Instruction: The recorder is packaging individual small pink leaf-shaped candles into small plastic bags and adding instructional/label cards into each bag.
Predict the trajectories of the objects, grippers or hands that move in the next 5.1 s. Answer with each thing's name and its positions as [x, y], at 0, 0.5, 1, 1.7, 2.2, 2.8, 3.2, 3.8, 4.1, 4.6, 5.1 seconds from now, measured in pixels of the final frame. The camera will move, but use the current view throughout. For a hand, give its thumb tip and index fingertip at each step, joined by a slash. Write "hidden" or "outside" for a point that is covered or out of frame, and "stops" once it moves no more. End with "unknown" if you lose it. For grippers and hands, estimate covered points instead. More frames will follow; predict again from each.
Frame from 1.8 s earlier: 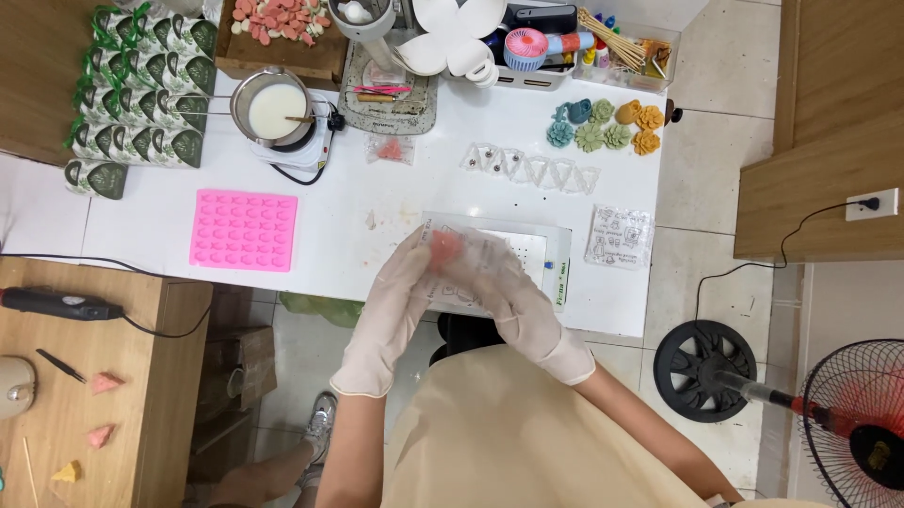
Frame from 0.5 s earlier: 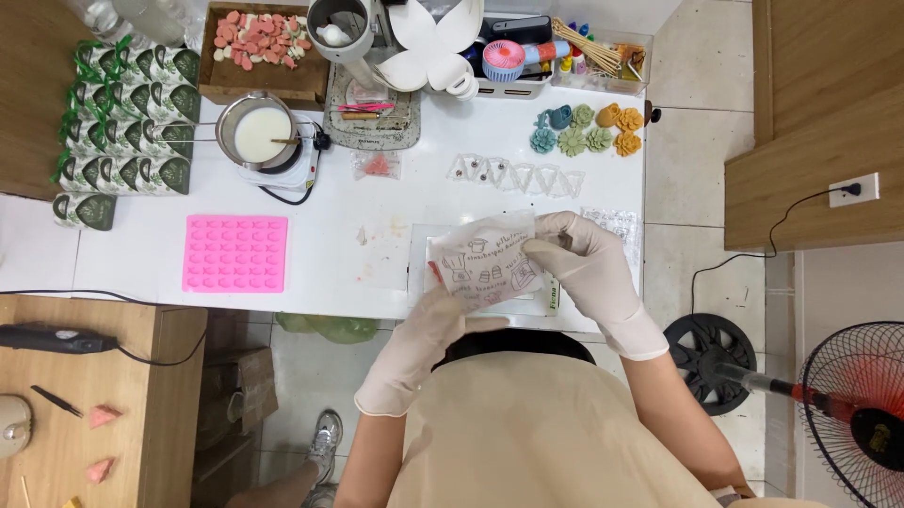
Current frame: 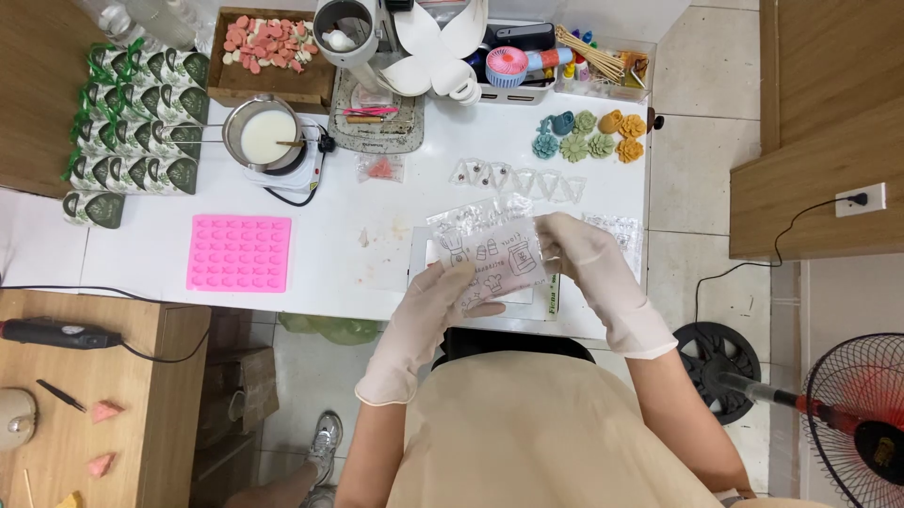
printed plastic bag with pink candle: [489, 253] [492, 257] [516, 275] [520, 269] [510, 265] [392, 212] [392, 197] [377, 192] stops
left hand: [464, 265]/[486, 264] [473, 267]/[494, 259] [483, 263]/[507, 249] [517, 287]/[510, 241] [510, 289]/[493, 263] [388, 211]/[387, 213] [392, 203]/[388, 205] [378, 212]/[353, 211] [361, 261]/[336, 257] [354, 294]/[349, 292] [355, 318]/[320, 309]
right hand: [547, 223]/[536, 236] [534, 251]/[528, 244] [544, 248]/[531, 245] [548, 265]/[532, 233] [527, 239]/[505, 247] [555, 195]/[536, 197] [570, 200]/[553, 203] [642, 218]/[626, 220] [660, 237]/[648, 239] [658, 233]/[645, 237] [614, 271]/[609, 248]

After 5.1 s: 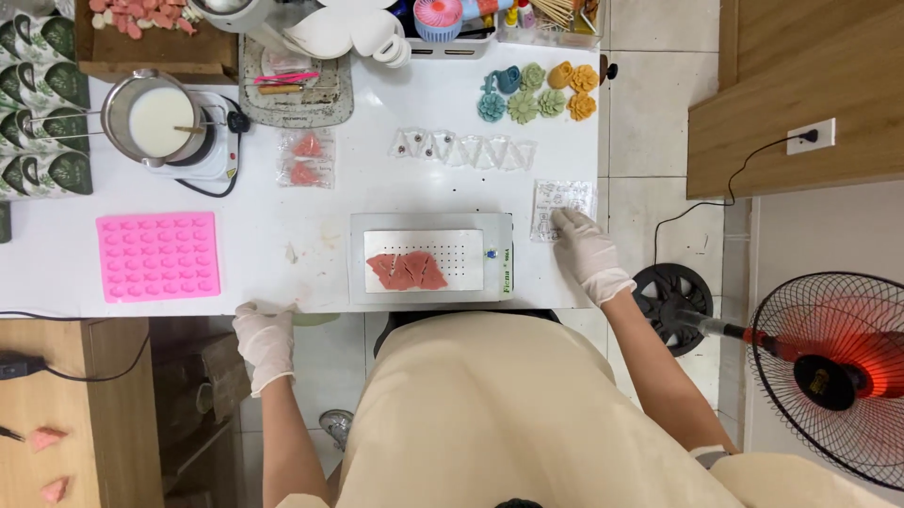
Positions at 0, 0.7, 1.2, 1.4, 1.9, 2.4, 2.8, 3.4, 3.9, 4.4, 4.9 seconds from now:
printed plastic bag: [564, 209] [559, 204] [507, 235] [441, 228] [348, 229] [304, 241] [326, 238] [333, 207] [324, 202] [318, 203] [335, 217]
left hand: [292, 310]/[252, 305] [352, 274]/[324, 257] [497, 236]/[490, 202] [450, 230]/[443, 212] [341, 238]/[323, 228] [357, 240]/[256, 199] [373, 239]/[255, 196] [305, 226]/[257, 195] [329, 218]/[343, 177] [314, 198]/[262, 161] [332, 229]/[262, 155]
right hand: [562, 241]/[557, 216] [565, 213]/[564, 208] [552, 210]/[551, 185] [481, 233]/[494, 203] [415, 210]/[408, 209] [366, 244]/[353, 220] [369, 255]/[352, 228] [380, 271]/[330, 241] [385, 275]/[338, 245] [369, 242]/[347, 212] [375, 228]/[375, 211]

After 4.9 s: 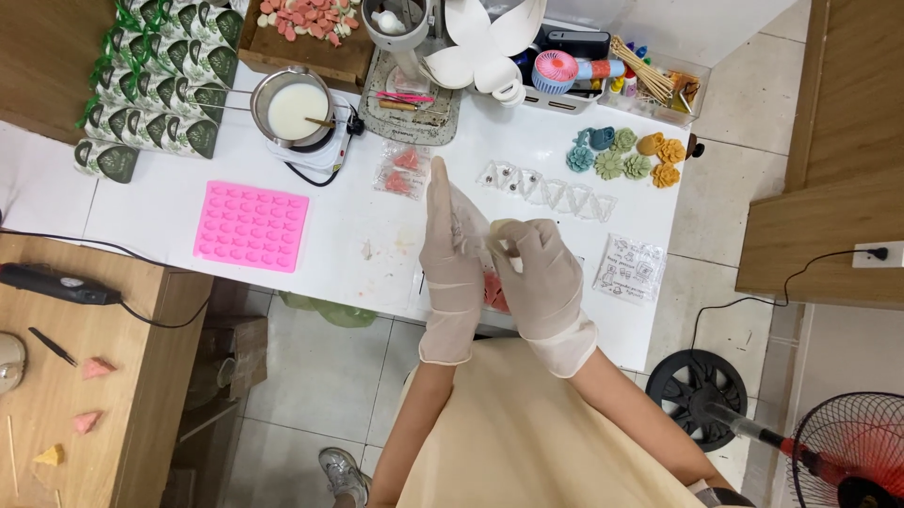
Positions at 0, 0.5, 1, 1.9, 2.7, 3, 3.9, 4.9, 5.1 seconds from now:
printed plastic bag: [469, 229] [468, 227] [471, 238] [477, 239] [468, 245] [473, 245] [455, 226] [494, 238] [501, 248]
pink leaf-shaped candle: hidden hidden hidden hidden hidden hidden [522, 286] [498, 237] [493, 241]
left hand: [462, 238]/[431, 163] [446, 256]/[429, 166] [454, 251]/[428, 168] [454, 254]/[442, 177] [452, 223]/[443, 200] [441, 223]/[465, 194] [414, 213]/[432, 181] [443, 229]/[468, 191] [438, 228]/[465, 203]
right hand: [500, 245]/[508, 230] [500, 233]/[510, 234] [499, 251]/[498, 243] [497, 232]/[495, 216] [497, 241]/[490, 223] [500, 247]/[495, 222] [517, 308]/[522, 265] [508, 257]/[516, 253] [513, 259]/[521, 245]

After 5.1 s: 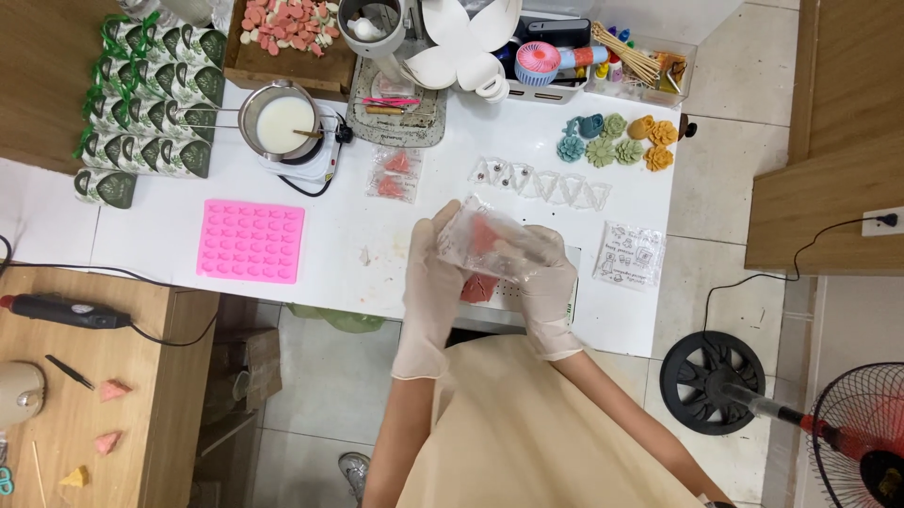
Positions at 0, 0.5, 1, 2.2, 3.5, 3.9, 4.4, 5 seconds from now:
printed plastic bag: [489, 243] [477, 259] [472, 268] [500, 247] [508, 269] [514, 273] [462, 292] [383, 217]
pink leaf-shaped candle: [482, 236] [451, 249] [455, 263] hidden hidden [511, 275] [455, 281] [398, 234]
left hand: [422, 227]/[449, 199] [434, 244]/[455, 228] [440, 241]/[459, 219] [470, 247]/[482, 243] [463, 270]/[486, 257] [461, 274]/[494, 264] [457, 299]/[461, 275] [382, 210]/[365, 213]
right hand: [502, 253]/[510, 238] [482, 265]/[474, 248] [526, 251]/[536, 201] [532, 242]/[526, 238] [554, 265]/[543, 259] [532, 298]/[529, 268] [467, 292]/[457, 253] [541, 258]/[538, 234]

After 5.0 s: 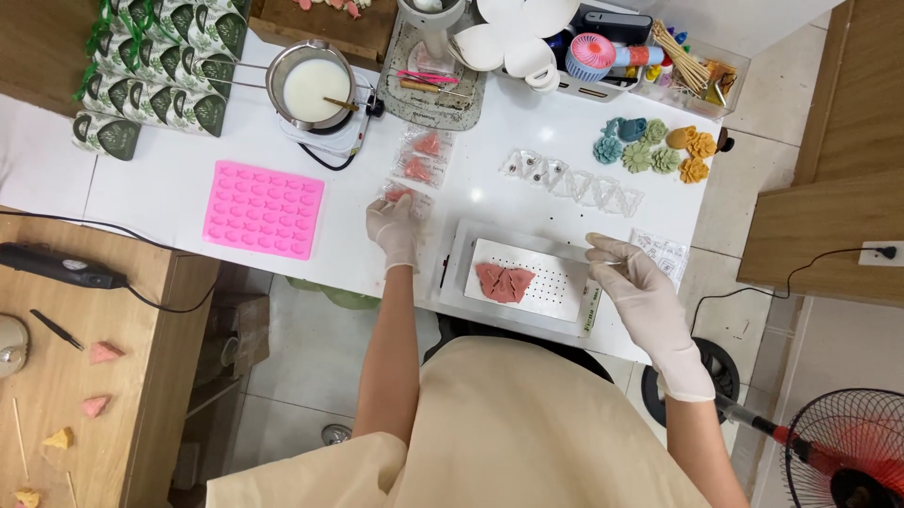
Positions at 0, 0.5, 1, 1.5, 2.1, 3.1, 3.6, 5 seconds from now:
pink leaf-shaped candle: [435, 226] [399, 197] stops
printed plastic bag: hidden hidden [652, 255] [655, 256] [680, 245] [607, 326] [572, 285] [518, 268]
left hand: [407, 196]/[388, 197] [413, 201]/[373, 203] [428, 245]/[418, 235] [409, 273]/[395, 259] [450, 255]/[424, 223] [604, 323]/[604, 305] [579, 291]/[525, 258] [503, 265]/[502, 197]
right hand: [596, 269]/[592, 242] [623, 282]/[617, 267] [674, 289]/[681, 270] [630, 288]/[632, 273] [713, 245]/[707, 239] [643, 312]/[626, 304] [646, 283]/[636, 279] [531, 279]/[540, 254]

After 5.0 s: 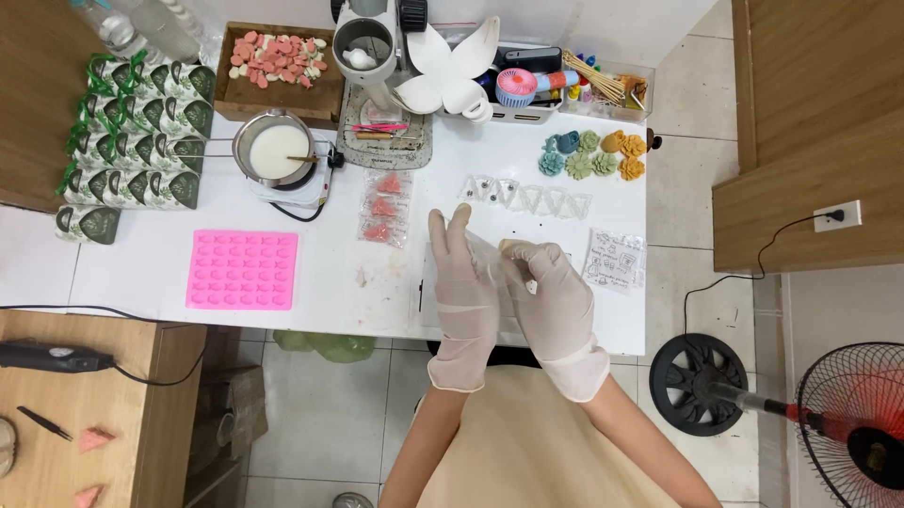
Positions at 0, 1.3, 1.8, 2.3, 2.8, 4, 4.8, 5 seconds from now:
printed plastic bag: [486, 265] [476, 247] [478, 253] [414, 238] [442, 231] [510, 216] [507, 242] [514, 274]
pink leaf-shaped candle: [491, 291] [491, 291] [491, 291] [491, 291] [507, 285] [509, 235] [497, 244] [495, 276]
left hand: [474, 267]/[462, 207] [433, 218]/[448, 203] [442, 223]/[449, 205] [366, 225]/[400, 199] [395, 222]/[411, 192] [478, 203]/[483, 164] [490, 256]/[513, 243] [467, 261]/[485, 257]
right hand: [500, 276]/[503, 251] [498, 247]/[490, 231] [508, 254]/[505, 229] [508, 325]/[494, 265] [518, 305]/[509, 262] [531, 248]/[551, 187] [522, 252]/[526, 221] [524, 271]/[521, 243]

